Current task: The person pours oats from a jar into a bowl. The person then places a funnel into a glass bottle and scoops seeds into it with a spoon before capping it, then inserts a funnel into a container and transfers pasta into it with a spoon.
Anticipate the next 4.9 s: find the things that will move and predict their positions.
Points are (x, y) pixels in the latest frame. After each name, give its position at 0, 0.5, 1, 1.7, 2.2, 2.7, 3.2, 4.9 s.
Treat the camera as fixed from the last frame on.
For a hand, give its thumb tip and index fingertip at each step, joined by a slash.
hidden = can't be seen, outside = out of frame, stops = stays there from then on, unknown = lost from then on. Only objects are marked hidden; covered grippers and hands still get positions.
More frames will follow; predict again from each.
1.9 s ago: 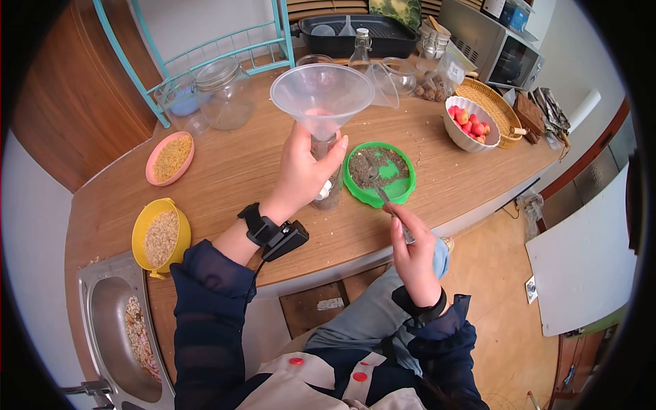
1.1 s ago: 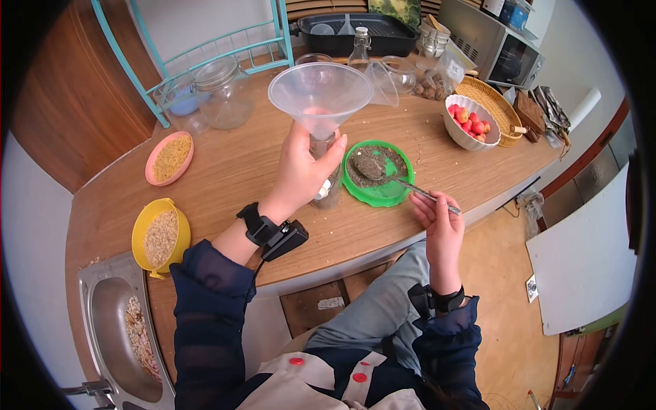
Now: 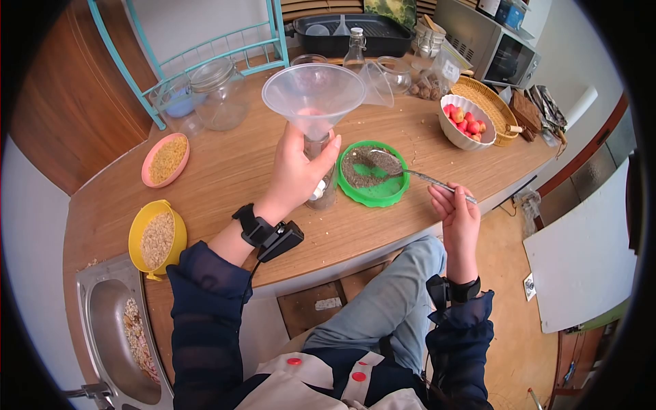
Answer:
metal spoon: (418, 175) (456, 119) (422, 67) (416, 73) (411, 77) hidden hidden hidden
right hand: (463, 187)/(450, 184) (519, 136)/(497, 126) (513, 80)/(480, 71) unknown

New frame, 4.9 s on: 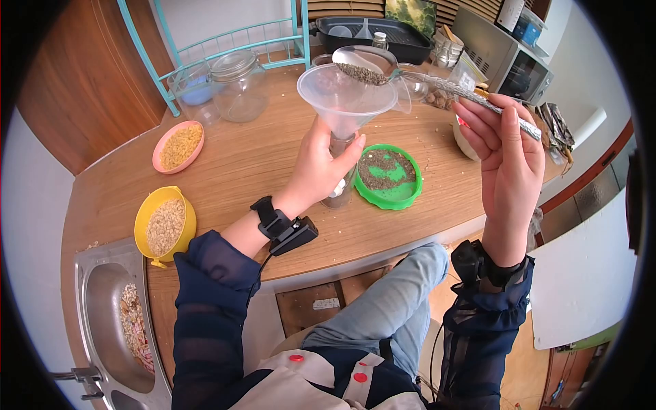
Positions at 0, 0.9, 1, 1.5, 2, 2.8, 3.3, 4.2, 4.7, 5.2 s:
metal spoon: hidden (437, 86) (439, 88) (450, 94) (430, 172) (399, 186) (422, 201) (398, 192) (406, 192) (425, 198)

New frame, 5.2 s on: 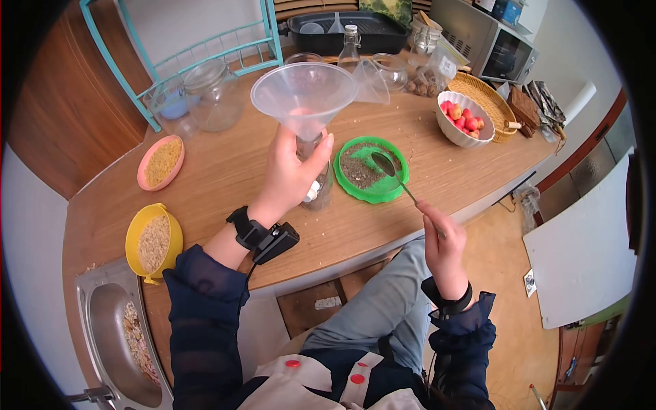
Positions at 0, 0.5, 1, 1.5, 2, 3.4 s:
metal spoon: (408, 193) (393, 200) (393, 195) (394, 183) (390, 184) (445, 111)
right hand: (425, 216)/(425, 205) (412, 226)/(410, 217) (427, 204)/(418, 200) (420, 198)/(414, 191) (423, 194)/(414, 190) (507, 126)/(490, 121)

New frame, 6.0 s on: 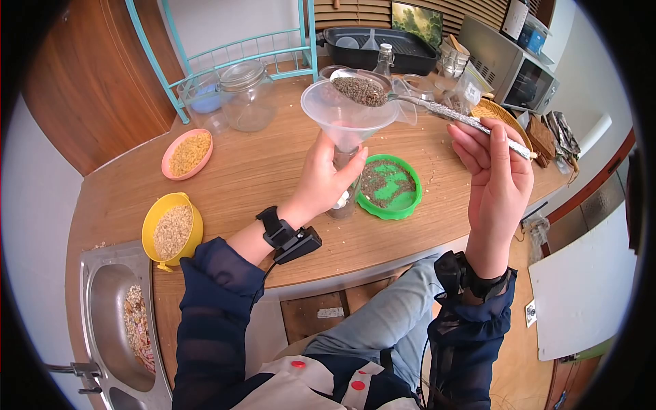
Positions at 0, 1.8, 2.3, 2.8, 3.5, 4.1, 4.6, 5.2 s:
metal spoon: (433, 107) (430, 106) hidden hidden (428, 107) (442, 132) (429, 179) (410, 185)

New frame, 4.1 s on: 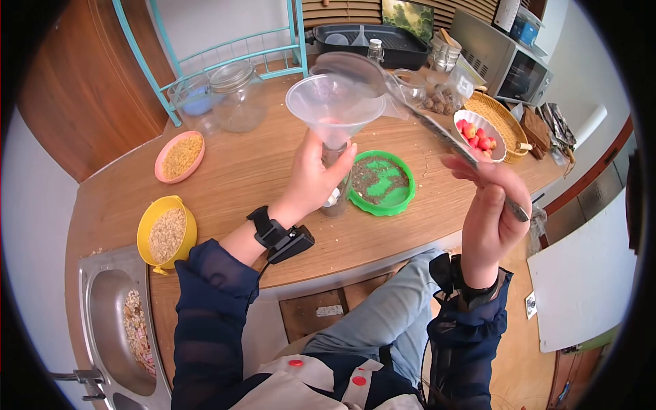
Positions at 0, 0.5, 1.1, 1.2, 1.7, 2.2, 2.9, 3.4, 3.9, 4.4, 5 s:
metal spoon: (430, 125) (421, 174) (402, 181) (403, 191) (397, 179) (419, 197) (444, 209) (466, 210) (474, 209) (463, 224) (468, 228)
shallow green plastic dish: (380, 182) (380, 182) (380, 182) (380, 182) (380, 182) (380, 182) (380, 182) (389, 180) (395, 179) (391, 187) (392, 187)
right hand: (493, 182)/(480, 160) (442, 190)/(439, 183) (423, 192)/(421, 187) (429, 200)/(423, 195) (420, 190)/(415, 185) (430, 222)/(430, 214) (397, 219)/(405, 210) (419, 210)/(419, 208) (428, 202)/(427, 199) (420, 222)/(420, 219) (454, 279)/(472, 236)

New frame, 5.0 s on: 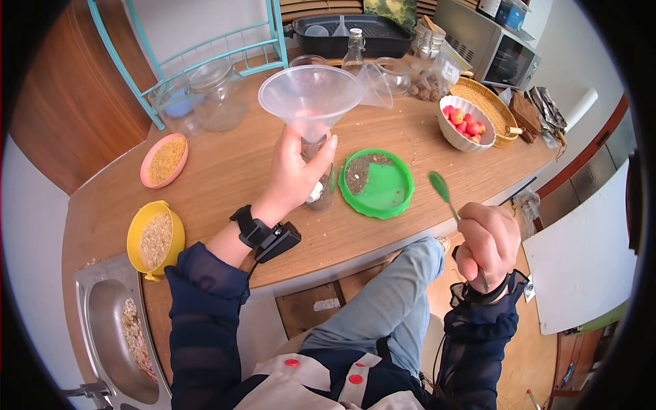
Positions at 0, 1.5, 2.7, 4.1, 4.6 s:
metal spoon: (457, 218) (404, 190) (372, 207) (403, 188) (406, 185)
right hand: (444, 272)/(463, 226) (412, 206)/(412, 196) (390, 227)/(386, 219) (434, 199)/(424, 197) (439, 193)/(429, 192)

